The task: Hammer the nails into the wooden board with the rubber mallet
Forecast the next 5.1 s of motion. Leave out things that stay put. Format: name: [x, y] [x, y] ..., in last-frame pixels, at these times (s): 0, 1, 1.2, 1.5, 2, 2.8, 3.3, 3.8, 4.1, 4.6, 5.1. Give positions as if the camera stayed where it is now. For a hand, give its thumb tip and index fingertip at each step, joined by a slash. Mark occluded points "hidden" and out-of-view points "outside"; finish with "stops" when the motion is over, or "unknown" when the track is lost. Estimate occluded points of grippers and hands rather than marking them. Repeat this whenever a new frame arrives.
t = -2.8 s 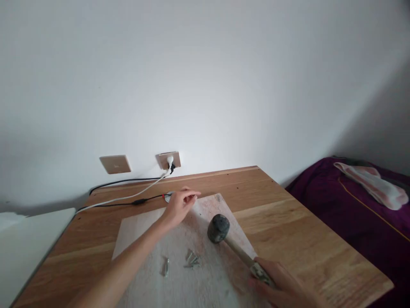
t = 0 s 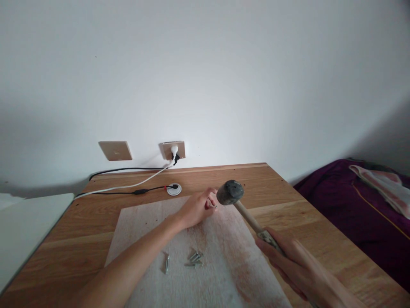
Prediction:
rubber mallet with wooden handle: [249, 218] [242, 224] [250, 216] [243, 223] [249, 218] [249, 223] stops
left hand: [214, 210]/[218, 198] [209, 208]/[218, 186] [213, 209]/[220, 189] [210, 208]/[219, 187] [213, 209]/[220, 186] [212, 209]/[220, 191] [208, 213]/[212, 206] [202, 255]/[198, 261] [203, 248]/[203, 249] [205, 205]/[208, 205] [204, 209]/[205, 212]

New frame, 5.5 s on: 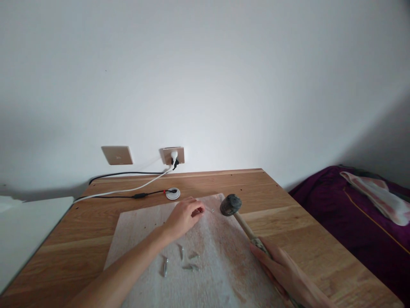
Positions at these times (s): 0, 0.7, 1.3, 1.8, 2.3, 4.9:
rubber mallet with wooden handle: [245, 228] [228, 231] [225, 232] [224, 230] [225, 231] hidden
small steel nail: [193, 256] [193, 256] [193, 256] [193, 256] [193, 256] [191, 210]
left hand: [202, 214]/[204, 215] [197, 216]/[206, 202] [195, 214]/[206, 202] [195, 214]/[205, 198] [196, 214]/[206, 198] [190, 215]/[193, 216]
right hand: [249, 243]/[259, 263] [230, 247]/[239, 264] [231, 250]/[235, 260] [229, 246]/[232, 260] [228, 247]/[234, 264] unknown

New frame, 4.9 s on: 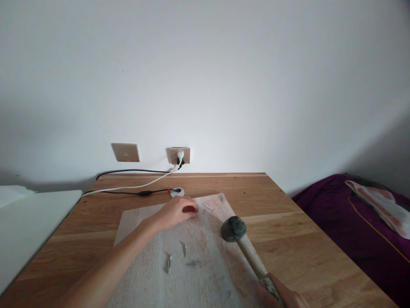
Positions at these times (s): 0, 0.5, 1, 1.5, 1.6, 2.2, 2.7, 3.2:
left hand: [193, 214]/[197, 215] [193, 215]/[196, 216] [192, 215]/[198, 205] [190, 216]/[199, 202] [191, 217]/[199, 202] [191, 215]/[199, 198] stops

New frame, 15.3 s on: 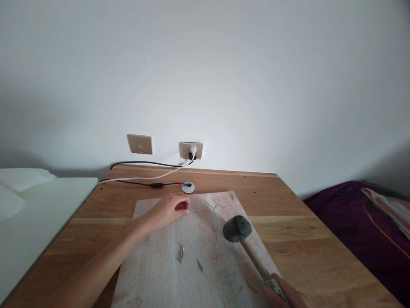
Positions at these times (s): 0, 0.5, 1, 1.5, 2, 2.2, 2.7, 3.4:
rubber mallet with wooden handle: hidden hidden hidden [224, 232] [212, 225] stops
left hand: [187, 212]/[186, 213] [186, 212]/[189, 208] [184, 212]/[188, 211] [184, 212]/[189, 208] [184, 212]/[192, 196] stops

